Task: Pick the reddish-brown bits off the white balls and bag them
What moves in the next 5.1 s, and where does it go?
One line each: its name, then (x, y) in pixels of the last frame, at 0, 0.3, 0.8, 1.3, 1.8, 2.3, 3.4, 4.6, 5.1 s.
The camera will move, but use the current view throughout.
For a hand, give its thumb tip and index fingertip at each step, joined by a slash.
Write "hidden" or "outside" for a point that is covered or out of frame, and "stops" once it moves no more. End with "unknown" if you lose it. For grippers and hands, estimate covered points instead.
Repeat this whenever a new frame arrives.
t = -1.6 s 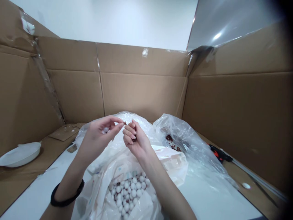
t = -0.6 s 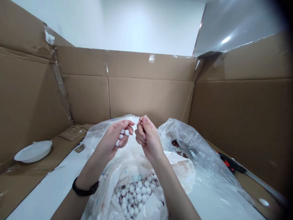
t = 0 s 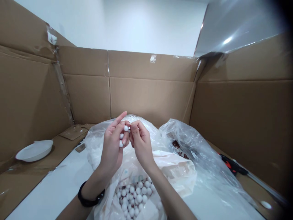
handful of white balls: (121, 140) (124, 144) (123, 147) (125, 149) (121, 140) hidden hidden (116, 130) (115, 139)
handful of reddish-brown bits: hidden hidden hidden hidden hidden hidden (151, 133) hidden (141, 135)
small white ball: (126, 128) (128, 130) (128, 131) (128, 132) (129, 128) (136, 125) (143, 164) hidden hidden
left hand: (128, 122)/(126, 112) (130, 125)/(125, 112) (132, 126)/(125, 112) (131, 124)/(129, 113) (129, 121)/(129, 109) (134, 128)/(139, 120) (138, 159)/(154, 156) (132, 125)/(132, 130) (124, 123)/(123, 123)
right hand: (132, 121)/(129, 133) (133, 126)/(132, 134) (134, 126)/(134, 132) (133, 127)/(134, 132) (134, 121)/(127, 130) (142, 116)/(137, 134) (149, 125)/(147, 116) (135, 118)/(139, 135) (136, 120)/(139, 134)

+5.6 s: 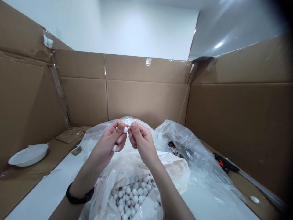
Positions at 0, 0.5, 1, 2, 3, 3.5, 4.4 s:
handful of white balls: (115, 147) (117, 146) (118, 147) hidden (109, 138) (109, 137) (108, 135)
left hand: (124, 121)/(123, 132) (125, 122)/(119, 133) (125, 124)/(120, 134) (133, 137)/(136, 139) (125, 132)/(128, 133) (126, 130)/(127, 131) (111, 118)/(111, 121)
right hand: (133, 122)/(132, 138) (130, 122)/(131, 137) (128, 123)/(128, 138) (140, 128)/(133, 119) (129, 122)/(134, 139) (129, 126)/(131, 139) (110, 144)/(116, 152)

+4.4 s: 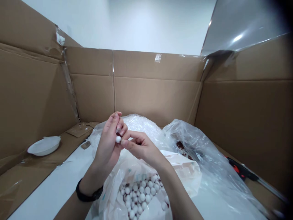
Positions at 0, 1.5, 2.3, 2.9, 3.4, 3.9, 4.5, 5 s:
handful of white balls: (118, 131) (110, 134) (115, 137) hidden hidden hidden (120, 132) (117, 128)
handful of reddish-brown bits: hidden hidden hidden (155, 134) (151, 136) (149, 137) hidden hidden
small white ball: (118, 139) (131, 132) (135, 133) (144, 148) hidden hidden hidden hidden
left hand: (121, 114)/(121, 117) (137, 137)/(135, 129) (139, 135)/(139, 130) (144, 149)/(154, 146) (144, 133)/(147, 131) (143, 133)/(145, 136) (135, 123)/(134, 126) (118, 117)/(118, 130)
right hand: (121, 141)/(126, 149) (137, 129)/(128, 136) (139, 129)/(137, 138) (153, 123)/(157, 117) (150, 125)/(143, 116) (147, 125)/(140, 116) (138, 121)/(144, 136) (146, 117)/(149, 133)

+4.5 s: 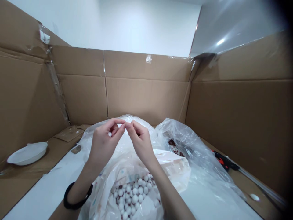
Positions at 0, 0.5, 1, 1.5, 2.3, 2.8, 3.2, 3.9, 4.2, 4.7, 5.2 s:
handful of white balls: (110, 134) (107, 130) hidden hidden (104, 134) (103, 135) hidden hidden hidden hidden hidden
small white ball: hidden hidden (125, 128) (124, 133) (124, 134) (123, 135) (119, 125) hidden hidden hidden hidden
left hand: (125, 124)/(125, 127) (107, 119)/(108, 132) (127, 130)/(125, 125) (127, 137)/(118, 135) (127, 136)/(122, 135) (127, 138)/(122, 137) (122, 127)/(127, 127) (134, 133)/(137, 134) (133, 132)/(137, 133) (127, 128)/(130, 126) (117, 118)/(120, 116)
right hand: (128, 122)/(135, 137) (135, 118)/(139, 134) (135, 122)/(137, 143) (131, 126)/(136, 148) (129, 128)/(126, 142) (127, 129)/(127, 144) (142, 118)/(141, 128) (142, 126)/(132, 118) (138, 126)/(130, 118) (133, 119)/(133, 133) (130, 123)/(134, 134)

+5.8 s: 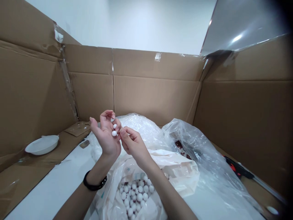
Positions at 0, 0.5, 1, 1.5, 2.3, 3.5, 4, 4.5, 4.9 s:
handful of white balls: (115, 127) (114, 127) (112, 124) (115, 126) (120, 126) (119, 126) (133, 130) hidden hidden
handful of reddish-brown bits: hidden hidden hidden hidden hidden hidden hidden (159, 131) (153, 134)
small white ball: (114, 133) (114, 135) (113, 134) (113, 135) (116, 138) (116, 140) (133, 148) hidden hidden
left hand: (92, 115)/(113, 115) (90, 118)/(111, 117) (90, 117)/(110, 116) (93, 113)/(112, 115) (106, 109)/(120, 113) (92, 113)/(116, 109) (121, 121)/(133, 112) (154, 158)/(162, 129) (146, 131)/(151, 130)
right hand: (120, 127)/(120, 139) (117, 129)/(118, 142) (123, 126)/(123, 139) (118, 132)/(117, 142) (119, 138)/(119, 147) (116, 138)/(122, 146) (147, 136)/(149, 143) (157, 123)/(164, 122) (152, 124)/(147, 115)

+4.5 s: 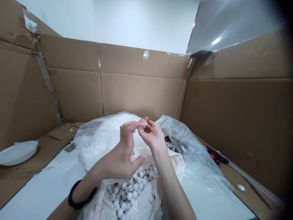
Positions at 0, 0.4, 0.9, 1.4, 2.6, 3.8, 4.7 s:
handful of reddish-brown bits: (148, 129) (142, 132) (136, 135) hidden (138, 138) hidden hidden
left hand: (142, 156)/(148, 127) (134, 130)/(139, 128) (131, 130)/(133, 133) (124, 122)/(125, 127) (125, 130)/(124, 125) (127, 133)/(121, 132) (128, 132)/(123, 134)
right hand: (146, 121)/(151, 119) (140, 122)/(135, 113) (133, 125)/(129, 116) (128, 116)/(133, 132) (132, 122)/(134, 138) (130, 123)/(129, 137) (129, 124)/(129, 136)

